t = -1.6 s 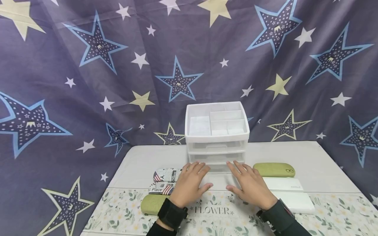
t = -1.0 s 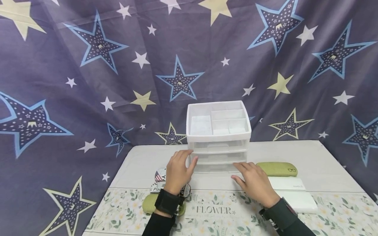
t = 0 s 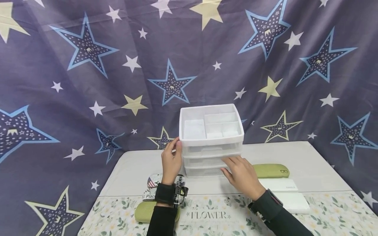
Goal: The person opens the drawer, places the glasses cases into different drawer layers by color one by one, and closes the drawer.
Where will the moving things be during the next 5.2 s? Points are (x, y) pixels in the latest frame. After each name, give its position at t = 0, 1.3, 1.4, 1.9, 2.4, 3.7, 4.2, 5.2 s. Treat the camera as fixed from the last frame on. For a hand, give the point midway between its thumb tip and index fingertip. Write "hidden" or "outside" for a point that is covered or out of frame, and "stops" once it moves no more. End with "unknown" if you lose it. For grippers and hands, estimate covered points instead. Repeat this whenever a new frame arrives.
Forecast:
right hand: (214, 163) (203, 147) (201, 148) (200, 146) (200, 147) (200, 148) (201, 150) (202, 153)

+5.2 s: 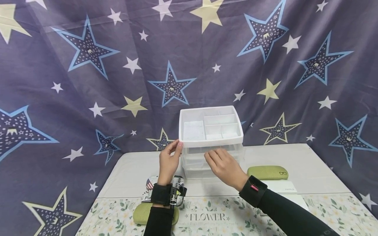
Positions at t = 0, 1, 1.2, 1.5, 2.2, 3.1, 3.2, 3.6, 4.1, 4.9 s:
clear plastic drawer: (213, 157) (213, 161) (214, 161) (213, 162) (214, 164) (215, 168) stops
right hand: (202, 154) (202, 158) (202, 159) (202, 159) (201, 163) (202, 167) (202, 168) (202, 170) (203, 172) (203, 195)

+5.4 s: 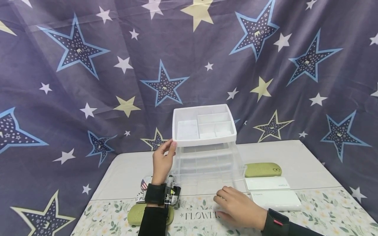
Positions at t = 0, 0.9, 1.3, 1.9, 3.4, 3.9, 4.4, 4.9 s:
white glasses case: (276, 200) (276, 200) (276, 200) (277, 201) (282, 174) (280, 156) (273, 139) (255, 138)
right hand: (208, 206) (241, 196) (252, 200) (264, 202) (270, 172) (269, 155) (262, 140) (243, 140)

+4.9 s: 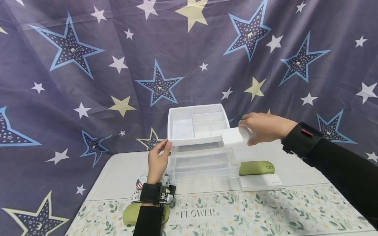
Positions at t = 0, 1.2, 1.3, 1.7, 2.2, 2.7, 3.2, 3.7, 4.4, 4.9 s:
white glasses case: (247, 136) (205, 151) (206, 151) (210, 156) (211, 160) (210, 161) (210, 161) (209, 160) (209, 154) (209, 153)
right hand: (237, 138) (198, 151) (198, 153) (200, 158) (202, 162) (204, 162) (214, 164) (214, 163) (213, 156) (213, 154)

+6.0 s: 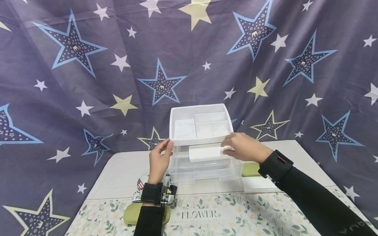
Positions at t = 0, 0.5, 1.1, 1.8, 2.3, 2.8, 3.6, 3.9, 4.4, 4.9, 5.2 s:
white glasses case: (264, 184) (264, 184) (264, 184) (264, 184) (264, 184) (264, 185) (264, 186) (263, 186) (265, 177) (267, 164) (265, 153)
right hand: (215, 150) (228, 145) (237, 160) (244, 183) (244, 186) (248, 188) (253, 190) (252, 189) (254, 179) (255, 164) (255, 155)

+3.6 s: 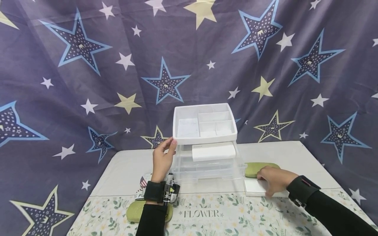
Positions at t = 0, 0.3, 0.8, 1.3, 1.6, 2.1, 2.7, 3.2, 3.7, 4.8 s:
white glasses case: (268, 187) (267, 186) (269, 178) (271, 165) (269, 154) (268, 146) (262, 139) (249, 139) (232, 144) (212, 157)
right hand: (256, 190) (256, 189) (257, 179) (259, 165) (259, 155) (258, 147) (254, 141) (242, 140) (225, 145) (205, 161)

